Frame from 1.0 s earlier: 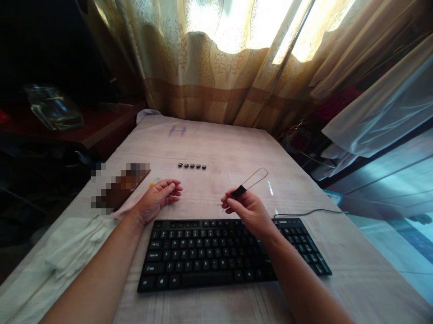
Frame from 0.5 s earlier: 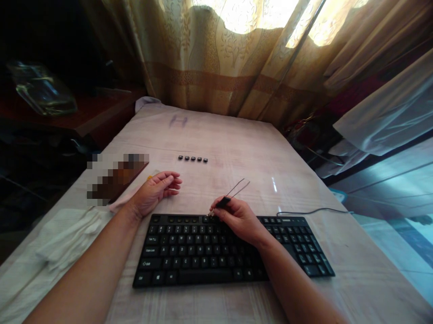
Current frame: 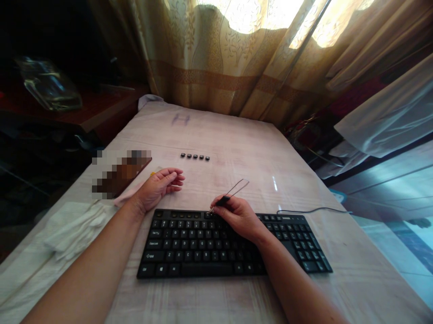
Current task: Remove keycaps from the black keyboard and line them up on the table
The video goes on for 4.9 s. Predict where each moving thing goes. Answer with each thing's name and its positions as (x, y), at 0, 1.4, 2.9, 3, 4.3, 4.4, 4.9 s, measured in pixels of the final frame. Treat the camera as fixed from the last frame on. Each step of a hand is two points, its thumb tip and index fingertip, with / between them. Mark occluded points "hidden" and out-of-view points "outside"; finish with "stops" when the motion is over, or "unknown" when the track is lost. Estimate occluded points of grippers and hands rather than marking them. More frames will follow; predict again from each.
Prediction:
wire keycap puller with black handle: (223, 201) (216, 207) (223, 200) (222, 201) (222, 207) (222, 207) (214, 209)
right hand: (214, 208)/(212, 208) (210, 212)/(205, 216) (215, 207)/(214, 207) (215, 207)/(214, 207) (215, 211)/(210, 214) (214, 211)/(209, 214) (209, 212)/(207, 218)

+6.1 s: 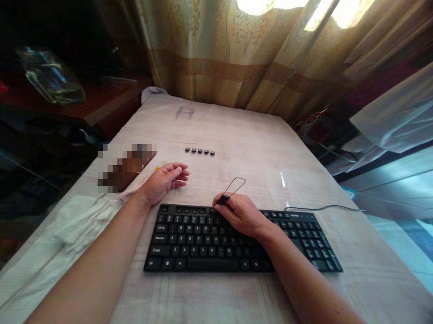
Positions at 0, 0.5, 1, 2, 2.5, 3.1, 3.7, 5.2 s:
wire keycap puller with black handle: (223, 200) (224, 204) (236, 188) (240, 185) (238, 188) (243, 183) (242, 213) (239, 204)
black keycap: hidden hidden (218, 203) (219, 200) (218, 201) (214, 198) (214, 190) (219, 153)
left hand: (184, 170)/(186, 169) (199, 190)/(196, 190) (199, 189)/(196, 190) (218, 204)/(219, 202) (218, 206)/(218, 203) (216, 202)/(219, 195) (218, 197)/(214, 192) (185, 167)/(186, 172)
right hand: (215, 205)/(212, 210) (216, 208)/(213, 211) (225, 194)/(222, 198) (227, 192)/(223, 196) (225, 193)/(221, 196) (231, 186)/(224, 185) (245, 200)/(229, 201) (221, 155)/(219, 154)

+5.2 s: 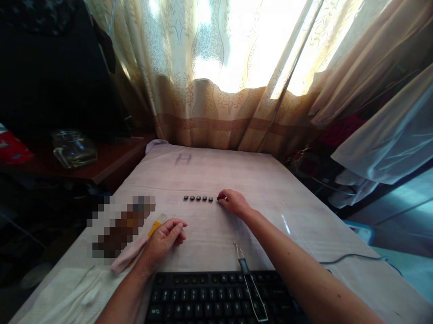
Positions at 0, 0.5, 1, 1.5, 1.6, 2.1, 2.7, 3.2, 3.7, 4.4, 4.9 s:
wire keycap puller with black handle: (244, 267) (244, 267) (244, 267) (244, 267) (244, 267) (244, 267) (244, 267) (244, 267) (244, 267) (247, 275) (258, 244)
right hand: (220, 201)/(218, 199) (219, 200)/(217, 199) (219, 202)/(216, 197) (219, 202)/(216, 197) (217, 201)/(216, 195) (212, 200)/(210, 199) (219, 200)/(218, 199) (219, 200)/(217, 198) (228, 204)/(224, 200) (246, 256)/(239, 254) (245, 247)/(239, 247)

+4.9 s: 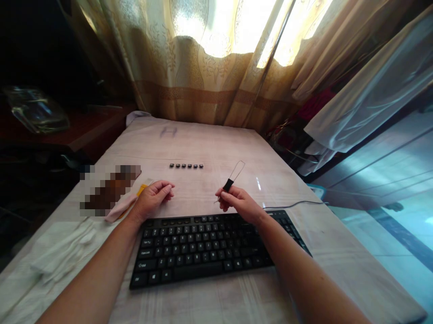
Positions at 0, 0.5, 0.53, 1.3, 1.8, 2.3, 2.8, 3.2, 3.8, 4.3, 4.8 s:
wire keycap puller with black handle: (228, 185) (214, 197) (214, 197) (207, 207) (211, 206) (221, 190) (224, 192) (221, 198) (220, 224) (215, 223) (215, 223)
black keycap: (210, 218) hidden hidden hidden hidden (207, 208) (207, 205) (201, 200) (199, 199) (201, 206) (209, 166)
left hand: (174, 186)/(173, 188) (174, 185)/(173, 188) (174, 185)/(173, 188) (174, 186)/(174, 188) (175, 187)/(175, 189) (181, 192)/(179, 190) (208, 208)/(207, 210) (202, 204)/(202, 204) (201, 203)/(200, 203) (202, 210)/(202, 210) (170, 180)/(170, 186)
right hand: (220, 194)/(216, 197) (208, 208)/(205, 210) (208, 208)/(204, 210) (203, 215)/(201, 217) (204, 212)/(205, 219) (211, 196)/(208, 203) (214, 197)/(208, 200) (213, 198)/(206, 195) (217, 208)/(205, 209) (204, 209)/(199, 207) (211, 167)/(208, 166)

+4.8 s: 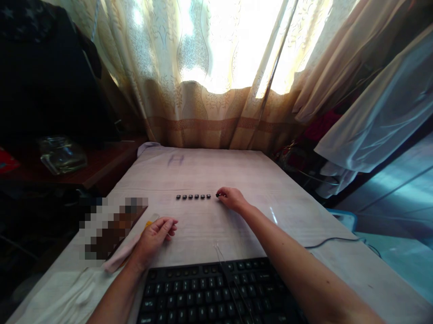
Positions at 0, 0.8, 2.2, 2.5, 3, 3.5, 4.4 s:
wire keycap puller with black handle: (227, 272) (227, 272) (233, 282) (236, 278) (324, 244) (355, 270) (353, 270)
black keyboard: (237, 293) (237, 293) (237, 293) (237, 293) (237, 293) (241, 295) (239, 305)
left hand: (176, 220)/(177, 223) (175, 221)/(177, 224) (179, 226)/(179, 226) (180, 226)/(180, 225) (176, 226)/(176, 224) (153, 266)/(160, 247) (143, 272)/(147, 259)
right hand: (219, 197)/(216, 195) (216, 197)/(214, 195) (227, 259)/(219, 257) (229, 257)/(222, 254) (303, 236)/(299, 232) (328, 256)/(315, 244) (333, 261)/(312, 248)

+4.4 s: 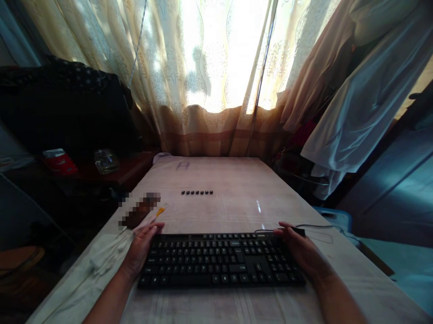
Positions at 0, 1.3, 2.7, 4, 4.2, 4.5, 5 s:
wire keycap puller with black handle: (297, 231) (298, 233) (217, 211) (211, 220) (209, 225) (209, 226) (212, 227)
left hand: (159, 227)/(161, 224) (162, 228)/(167, 226) (176, 203)/(182, 201) stops
right hand: (287, 229)/(280, 225) (285, 227)/(281, 225) (212, 220)/(212, 220) (207, 227)/(206, 229) (206, 229)/(203, 233) (206, 229)/(204, 233) (204, 232)/(205, 236)

